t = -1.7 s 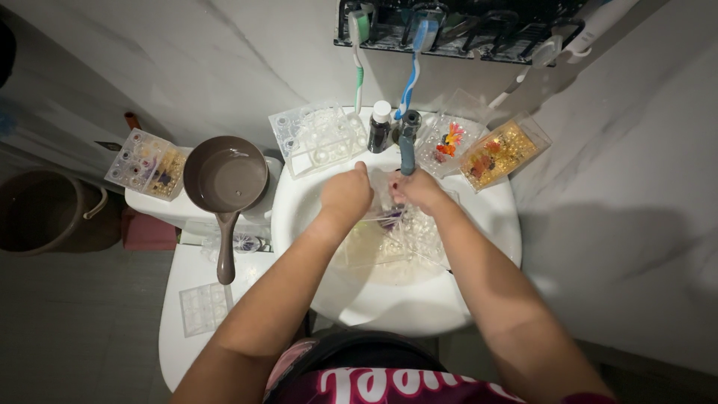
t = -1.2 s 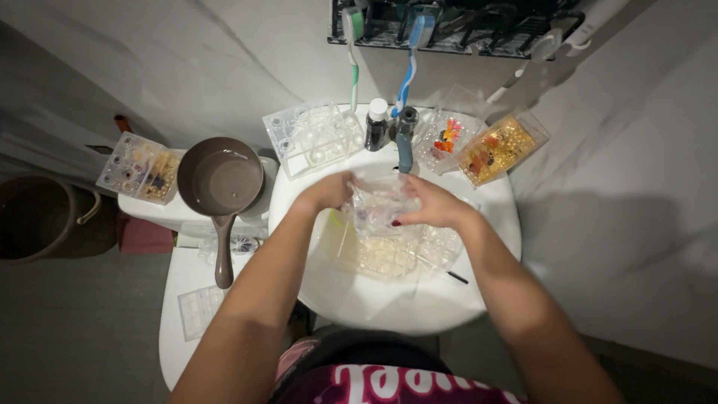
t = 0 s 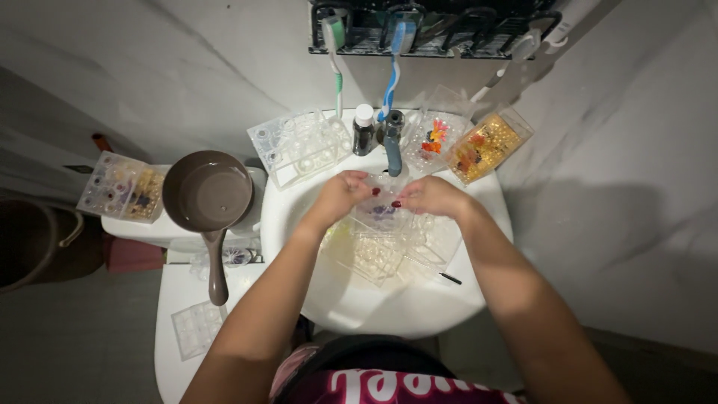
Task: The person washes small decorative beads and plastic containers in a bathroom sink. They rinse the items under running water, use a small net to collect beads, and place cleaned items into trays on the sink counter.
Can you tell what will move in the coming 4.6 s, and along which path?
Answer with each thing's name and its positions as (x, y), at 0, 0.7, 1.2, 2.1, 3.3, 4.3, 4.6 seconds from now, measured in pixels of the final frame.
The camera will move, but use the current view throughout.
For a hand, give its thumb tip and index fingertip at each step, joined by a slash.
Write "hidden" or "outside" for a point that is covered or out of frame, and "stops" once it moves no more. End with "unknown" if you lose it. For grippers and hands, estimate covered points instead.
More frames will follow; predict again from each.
clear plastic box: (384, 200) (382, 205) (379, 216) (357, 205) (381, 205) (402, 205) (386, 203)
left hand: (371, 192)/(366, 193) (347, 188)/(350, 181) (365, 201)/(374, 205) (328, 196)/(313, 167) (374, 196)/(377, 191) (371, 191)/(371, 188) (353, 186)/(351, 181)
right hand: (400, 204)/(400, 201) (402, 214)/(412, 212) (393, 189)/(398, 201) (422, 214)/(413, 205) (410, 208)/(411, 205) (414, 222)/(424, 168) (405, 225)/(406, 179)

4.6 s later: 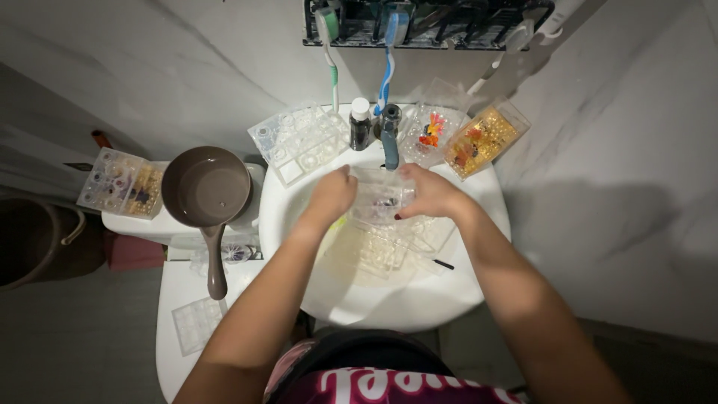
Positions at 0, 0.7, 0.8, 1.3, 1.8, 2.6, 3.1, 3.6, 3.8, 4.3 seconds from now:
clear plastic box: (381, 195) (395, 210) (395, 209) (389, 201) (391, 206) (373, 191) (378, 196) (391, 198) (394, 201) (392, 208)
left hand: (349, 178)/(347, 174) (363, 197)/(371, 205) (365, 189)/(373, 210) (375, 181)/(380, 190) (374, 203)/(379, 197) (373, 215)/(346, 173) (372, 210)/(350, 162) (374, 202)/(383, 188) (384, 208)/(379, 205) (372, 178)/(383, 184)
right hand: (400, 216)/(401, 171) (392, 176)/(419, 195) (392, 173)/(413, 208) (419, 169)/(416, 182) (417, 188)/(413, 193) (399, 205)/(393, 168) (400, 214)/(398, 177) (392, 199)/(411, 156) (383, 194)/(398, 158) (386, 181)/(411, 143)

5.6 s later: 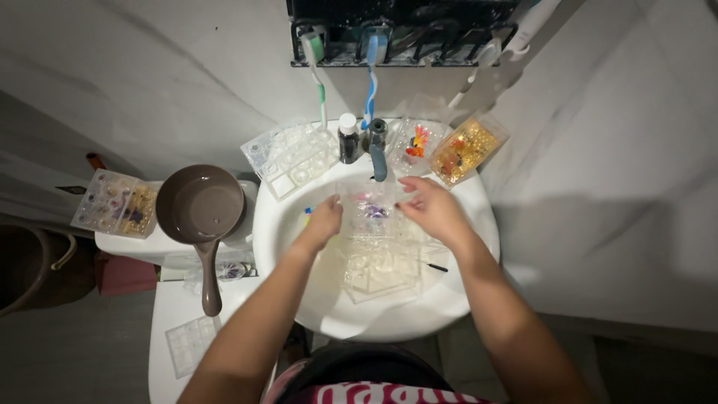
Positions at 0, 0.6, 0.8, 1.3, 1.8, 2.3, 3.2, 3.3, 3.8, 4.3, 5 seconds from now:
left hand: (338, 209)/(337, 199) (351, 202)/(337, 187) (358, 206)/(346, 186) (358, 198)/(358, 181) (364, 199)/(362, 184) (357, 205)/(360, 185) (384, 213)/(388, 209) (387, 208)/(387, 209) (362, 184)/(372, 190) (356, 199)/(366, 192) (365, 188)/(371, 194)
right hand: (401, 210)/(404, 182) (495, 154)/(491, 124) (453, 174)/(440, 163) (364, 208)/(359, 207) (364, 212)/(367, 215) (365, 216)/(365, 219) (373, 211)/(395, 159) (369, 211)/(395, 168) (380, 197)/(403, 159) (378, 220)/(414, 173) (372, 232)/(417, 180)

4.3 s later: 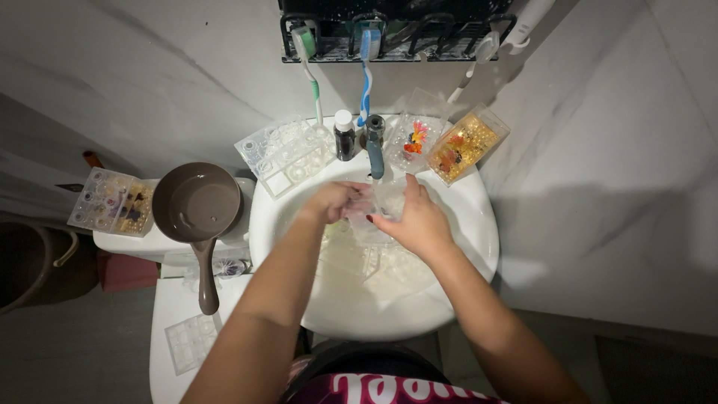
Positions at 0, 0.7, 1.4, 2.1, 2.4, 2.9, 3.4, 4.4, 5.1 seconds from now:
clear plastic box: (375, 210) (380, 205) (368, 200) (384, 210) (386, 221) (364, 211) (327, 218) (273, 235) (224, 220)
left hand: (356, 196)/(367, 189) (366, 185)/(371, 192) (353, 166)/(362, 177) (366, 202)/(373, 199) (380, 201)/(385, 206) (340, 208)/(343, 186) (313, 249)/(312, 187) (268, 268)/(246, 210) (232, 251)/(192, 196)
right hand: (376, 219)/(413, 172) (369, 232)/(416, 179) (382, 210)/(413, 179) (380, 213)/(406, 156) (371, 196)/(393, 177) (385, 173)/(390, 156) (380, 129)/(380, 128) (360, 133)/(374, 126) (340, 238)/(352, 209)

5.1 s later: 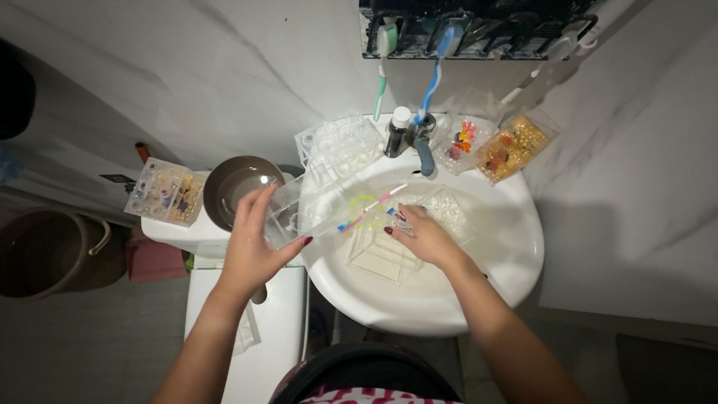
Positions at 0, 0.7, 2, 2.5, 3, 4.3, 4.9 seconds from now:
clear plastic box: (301, 209) (220, 191) (242, 270) (142, 332) (206, 340) (219, 351) (219, 351)
clear compartment tray: (331, 141) (331, 141) (266, 262) (136, 329) (205, 338) (215, 353) (215, 353)
clear acrylic organizer: (381, 252) (381, 252) (381, 252) (381, 252) (381, 252) (381, 252) (397, 233)
clear acrylic organizer: (447, 218) (447, 218) (447, 218) (447, 218) (447, 218) (432, 237) (437, 231)
left hand: (307, 240)/(273, 183) (214, 210)/(144, 158) (245, 308)/(224, 233) (145, 363)/(102, 347) (220, 355)/(178, 365) (286, 308)/(278, 288) (402, 239)/(366, 199)
right hand: (392, 233)/(402, 205) (351, 165)/(314, 115) (274, 300)/(254, 229) (250, 290)/(232, 256) (288, 295)/(272, 269) (455, 234)/(432, 213) (442, 238)/(454, 213)

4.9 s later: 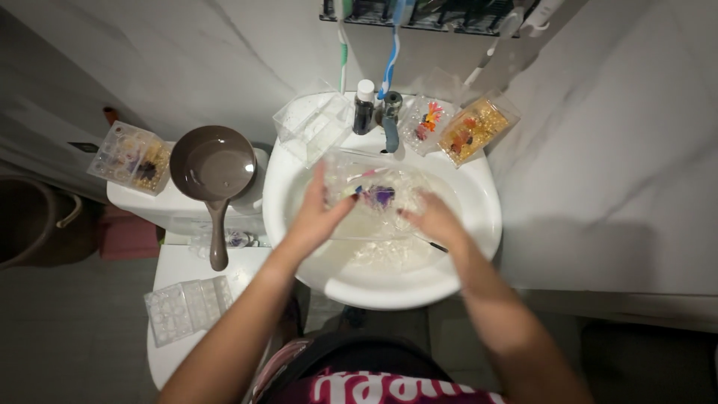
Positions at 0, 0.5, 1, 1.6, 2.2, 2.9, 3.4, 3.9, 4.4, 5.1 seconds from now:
clear acrylic organizer: (353, 200) (345, 190) (363, 189) (321, 184) (42, 228) (136, 241) (162, 245) (159, 257) (159, 247) (159, 247)
clear acrylic organizer: (402, 208) (435, 194) (449, 178) (468, 194) (241, 227) (229, 276) (216, 285) stops
small purple ornament: (383, 196) (383, 196) (383, 196) (383, 196) (383, 196) (383, 196) (383, 196) (383, 196) (380, 188) (373, 184)
left hand: (352, 200)/(323, 162) (358, 212)/(312, 160) (378, 211)/(331, 159) (349, 217)/(285, 177) (62, 242)/outside (137, 254)/(82, 247) (163, 263)/(119, 251) (147, 261)/(112, 236) (137, 244)/(124, 218) (374, 167)/(381, 178)
right hand: (401, 211)/(416, 189) (487, 193)/(470, 184) (478, 204)/(466, 182) (478, 221)/(470, 196) (273, 236)/(261, 211) (231, 283)/(227, 278) (224, 291)/(235, 272) (249, 304)/(242, 301) (375, 203)/(376, 187) (403, 119)/(399, 116)

